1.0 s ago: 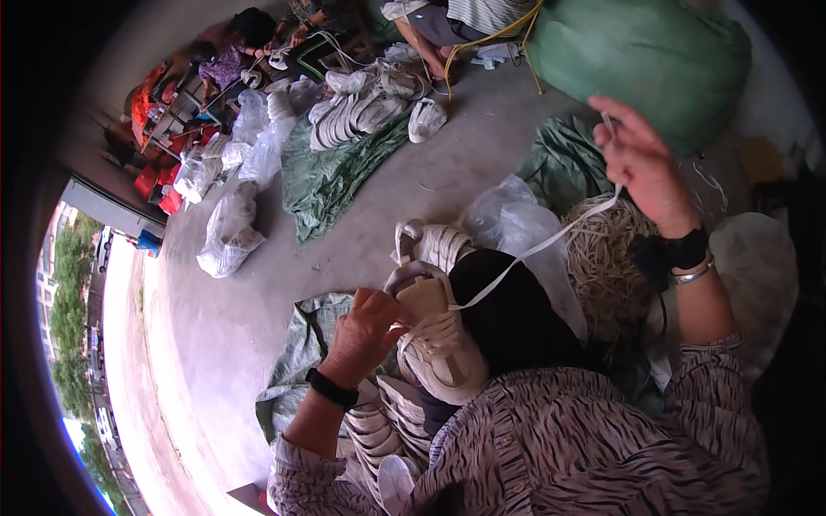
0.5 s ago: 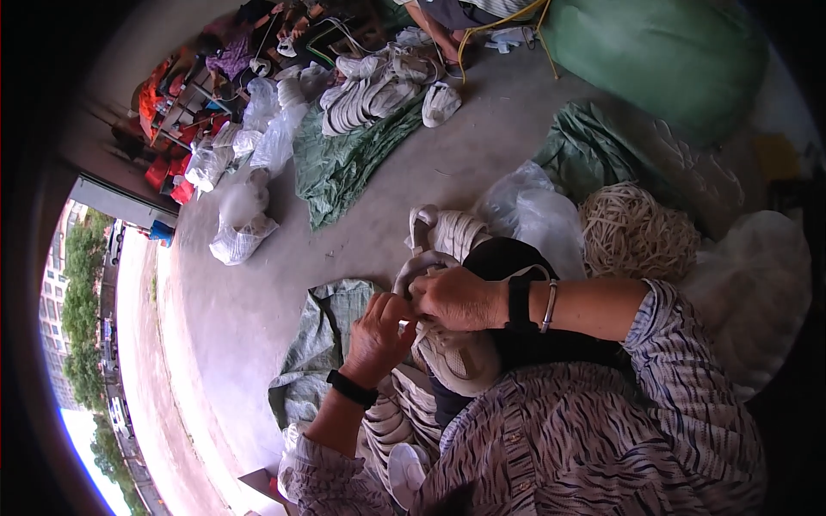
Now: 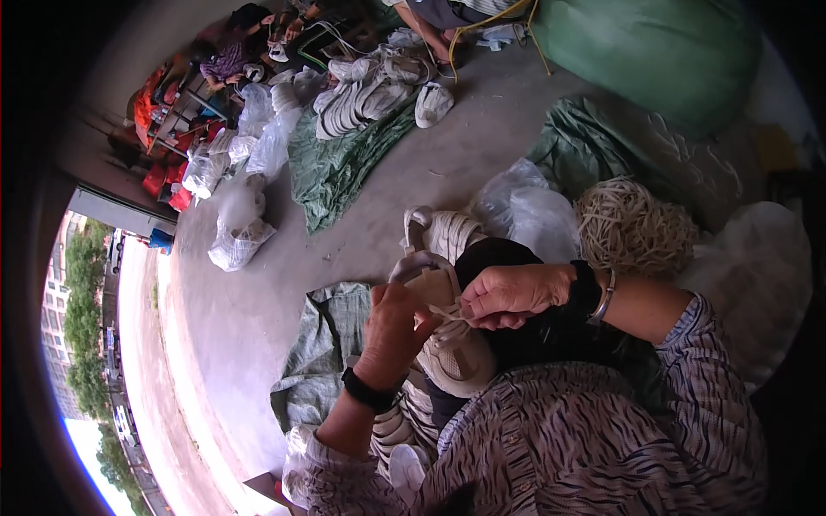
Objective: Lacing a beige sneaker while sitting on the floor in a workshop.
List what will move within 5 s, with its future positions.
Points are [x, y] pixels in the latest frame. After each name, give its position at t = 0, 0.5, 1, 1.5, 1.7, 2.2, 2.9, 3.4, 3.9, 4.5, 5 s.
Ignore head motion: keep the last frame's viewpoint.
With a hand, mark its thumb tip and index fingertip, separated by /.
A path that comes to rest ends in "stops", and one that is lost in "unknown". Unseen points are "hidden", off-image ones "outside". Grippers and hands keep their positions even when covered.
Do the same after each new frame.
flat cream shoelace: [448, 319] [454, 296] [450, 295] [435, 312] [428, 314] [434, 317] [438, 317] [431, 319] [430, 329] [423, 324] [429, 301]
left hand: [430, 322]/[420, 317] [419, 301]/[411, 293] [310, 281]/[327, 288] [258, 376]/[259, 366] [259, 392]/[255, 386] [369, 331]/[375, 329] [406, 322]/[406, 327] [410, 315]/[412, 294] [419, 301]/[418, 296] [400, 284]/[411, 281] [371, 290]/[386, 291]
right hand: [464, 310]/[477, 317] [730, 100]/[736, 107] [716, 129]/[705, 130] [529, 242]/[519, 230] [467, 276]/[467, 275] [463, 293]/[468, 290] [469, 291]/[462, 290] [460, 292]/[449, 287] [453, 300]/[439, 291] [418, 301]/[412, 300] [485, 221]/[483, 222]

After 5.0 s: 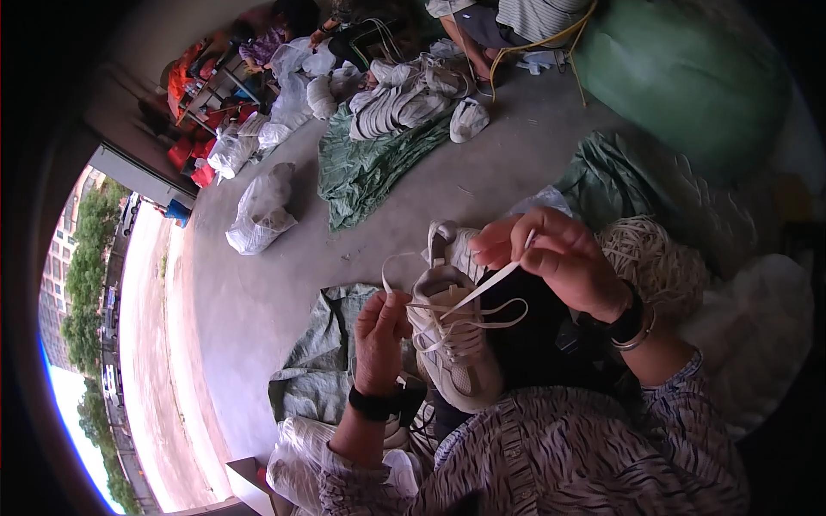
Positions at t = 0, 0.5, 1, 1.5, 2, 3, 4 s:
flat cream shoelace: [454, 320] [460, 323] [464, 330] [454, 334] [459, 331] [451, 339] [457, 324]
left hand: [394, 301]/[409, 303] [342, 316]/[354, 312] [427, 336]/[430, 333] [340, 318]/[353, 318] [413, 327]/[420, 324] [423, 326]/[424, 329] [410, 305]/[423, 319]
right hand: [522, 253]/[520, 254] [514, 257]/[514, 255] [488, 305]/[493, 306] [478, 311]/[479, 308] [479, 302]/[474, 300] [442, 307]/[442, 305] [514, 270]/[508, 269]

